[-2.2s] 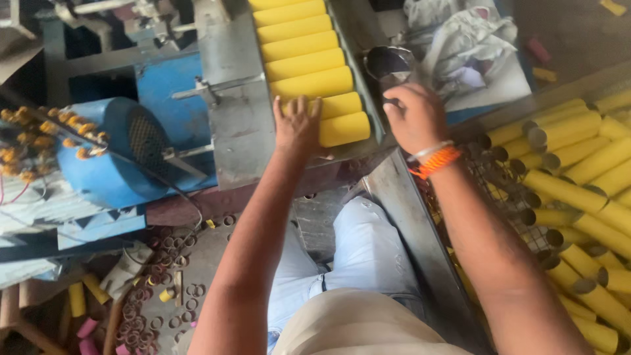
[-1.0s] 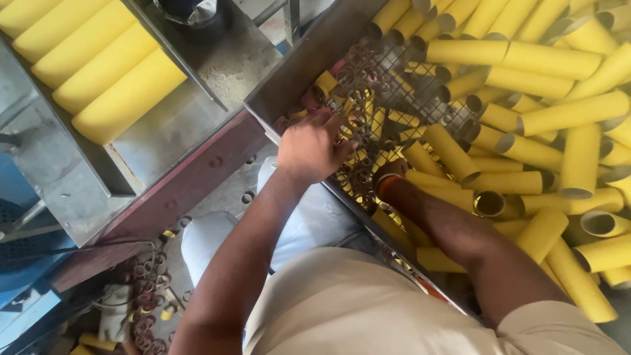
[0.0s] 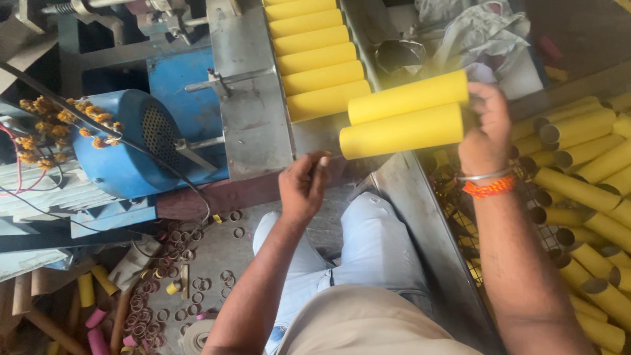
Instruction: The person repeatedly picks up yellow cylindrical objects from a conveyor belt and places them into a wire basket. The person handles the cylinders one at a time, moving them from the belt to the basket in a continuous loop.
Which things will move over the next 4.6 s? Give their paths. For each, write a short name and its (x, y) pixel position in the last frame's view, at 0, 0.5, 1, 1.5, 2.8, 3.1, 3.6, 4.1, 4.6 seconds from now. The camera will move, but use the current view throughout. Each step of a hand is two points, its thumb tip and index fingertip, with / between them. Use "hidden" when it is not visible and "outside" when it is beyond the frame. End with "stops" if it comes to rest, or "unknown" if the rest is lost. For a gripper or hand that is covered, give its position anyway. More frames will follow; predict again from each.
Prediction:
pair of yellow cardboard tubes: (406, 115) (346, 116) (326, 94) stops
pair of yellow cardboard tubes: hidden hidden hidden (509, 292) (442, 112) (374, 124) (333, 119) (323, 94) (323, 94)
left hand: (326, 160)/(326, 156) (349, 154)/(343, 85) (385, 151)/(384, 98) (461, 226)/(463, 198) (355, 183)/(343, 167) (327, 150)/(299, 117) (332, 158)/(319, 96) (462, 215)/(475, 176) (465, 241)/(467, 211)
right hand: (455, 105)/(467, 86) (391, 107)/(382, 95) (490, 211)/(488, 204) (475, 247)/(493, 242) (492, 116)/(495, 108) (419, 118)/(412, 97) (399, 125)/(395, 105) (483, 259)/(483, 255) (443, 293)/(443, 291)

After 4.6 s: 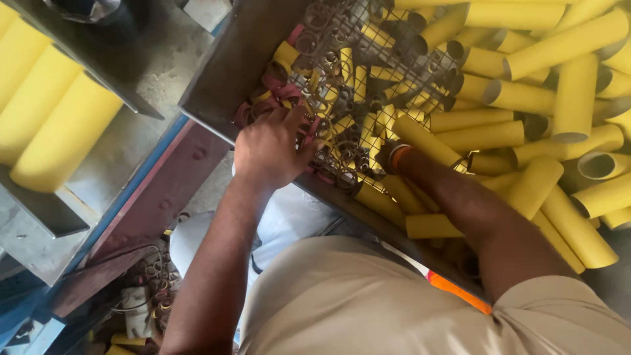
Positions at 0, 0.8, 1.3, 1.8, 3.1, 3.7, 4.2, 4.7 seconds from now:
pair of yellow cardboard tubes: (426, 148) (272, 25) (140, 109) (111, 130) (25, 107) stops
pair of yellow cardboard tubes: hidden hidden hidden hidden (404, 180) (320, 67) (119, 107) (104, 131)
left hand: (319, 147)/(302, 114) (217, 182)/(155, 143) (66, 222)/(53, 221) (119, 161)/(21, 127) (296, 137)/(307, 118) (237, 161)/(233, 149) (98, 209)/(18, 199) (149, 170)/(61, 122)
right hand: (388, 164)/(389, 160) outside (133, 66)/(114, 42) (97, 100)/(90, 93) (362, 198)/(355, 198) (371, 30)/(366, 11) (129, 44)/(107, 14) (174, 59)/(165, 49)

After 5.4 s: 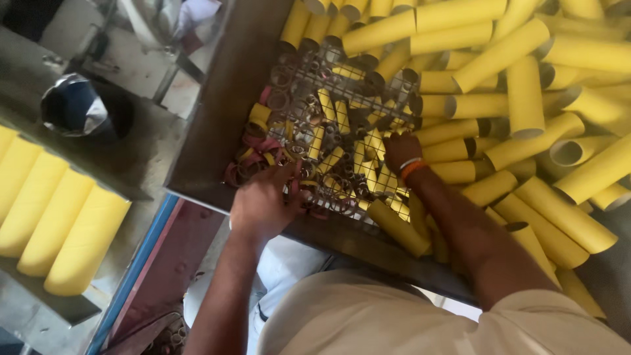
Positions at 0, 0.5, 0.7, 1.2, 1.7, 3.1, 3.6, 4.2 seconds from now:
pair of yellow cardboard tubes: (444, 141) (444, 139) (444, 123) (264, 98) (114, 214) (42, 216) stops
pair of yellow cardboard tubes: hidden hidden hidden hidden hidden (431, 180) (402, 188) (149, 143)
left hand: (299, 188)/(293, 160) (298, 182)/(287, 167) (295, 179)/(286, 168) (197, 222)/(157, 204) (41, 308)/outside (298, 199)/(284, 169) (292, 199)/(278, 169) (158, 264)/(151, 261)
right hand: (387, 155)/(387, 148) (399, 155)/(399, 150) (406, 143)/(402, 139) (321, 66)/(311, 58) (143, 158)/(130, 157) (371, 179)/(382, 175) (358, 208)/(359, 205) (208, 91)/(191, 51)

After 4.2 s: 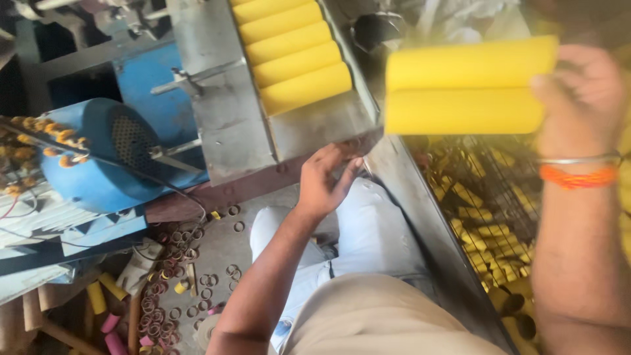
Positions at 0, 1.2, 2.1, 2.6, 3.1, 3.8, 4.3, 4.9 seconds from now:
pair of yellow cardboard tubes: (467, 87) (279, 42) stops
pair of yellow cardboard tubes: hidden hidden (512, 294) (481, 245) (441, 122) (308, 110) (292, 85) (292, 85)
pair of yellow cardboard tubes: hidden hidden hidden hidden hidden hidden (546, 185) (536, 193)
left hand: (359, 163)/(356, 157) (381, 153)/(379, 98) (447, 212)/(446, 182) (459, 196)/(464, 171) (415, 177)/(393, 124) (311, 142)/(286, 93) (438, 192)/(439, 147) (462, 209)/(461, 182)
right hand: (538, 89)/(560, 59) (469, 199)/(471, 187) (516, 254)/(516, 251) (491, 222)/(490, 213) (500, 108)/(509, 74) (376, 94)/(376, 84) (445, 238)/(448, 231) (505, 203)/(530, 184)

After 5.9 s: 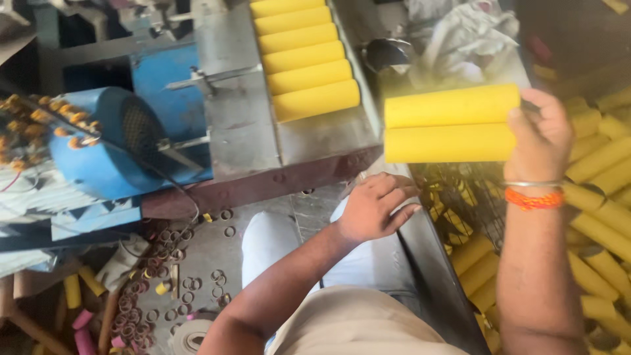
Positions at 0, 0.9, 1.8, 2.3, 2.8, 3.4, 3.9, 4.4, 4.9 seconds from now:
pair of yellow cardboard tubes: (451, 124) (325, 117) (304, 50) stops
pair of yellow cardboard tubes: hidden hidden (448, 275) (494, 195) (425, 125) (324, 112) (329, 104) (318, 90) (318, 90)
left hand: (415, 208)/(415, 194) (334, 152)/(317, 97) (441, 221)/(446, 197) (436, 217)/(438, 190) (359, 181)/(352, 179) (334, 149)/(313, 88) (331, 148)/(319, 98) (446, 211)/(450, 186) (442, 200)/(449, 181)
right hand: (516, 107)/(529, 88) (393, 104)/(397, 98) (460, 263)/(464, 251) (533, 200)/(534, 189) (484, 115)/(495, 92) (362, 95)/(362, 81) (469, 188)/(468, 183) (457, 238)/(465, 227) (458, 239)/(449, 229)

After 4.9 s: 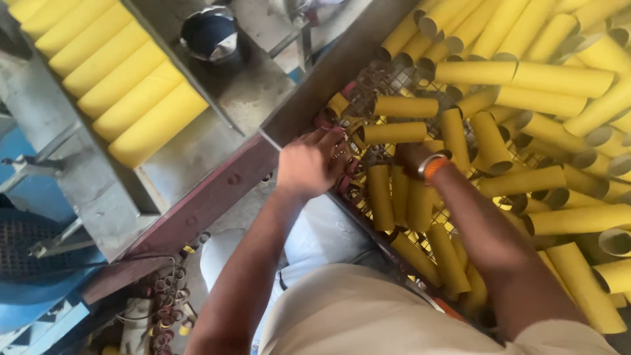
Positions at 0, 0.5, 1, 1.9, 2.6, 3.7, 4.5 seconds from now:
pair of yellow cardboard tubes: (411, 197) (335, 82) (231, 121) (184, 128) (152, 123) stops
pair of yellow cardboard tubes: (400, 120) (400, 120) (400, 120) (400, 120) (415, 124) (376, 78) (171, 141)
left hand: (344, 154)/(341, 131) (304, 191)/(302, 179) (175, 206)/(167, 204) (233, 153)/(188, 109) (348, 154)/(338, 136) (302, 197)/(301, 184) (251, 299)/(246, 300)
right hand: (407, 160)/(395, 155) (405, 45)/(400, 3) (263, 75)/(246, 52) (399, 108)/(404, 100) (373, 157)/(368, 146) (417, 49)/(417, 38) (185, 95)/(182, 87)

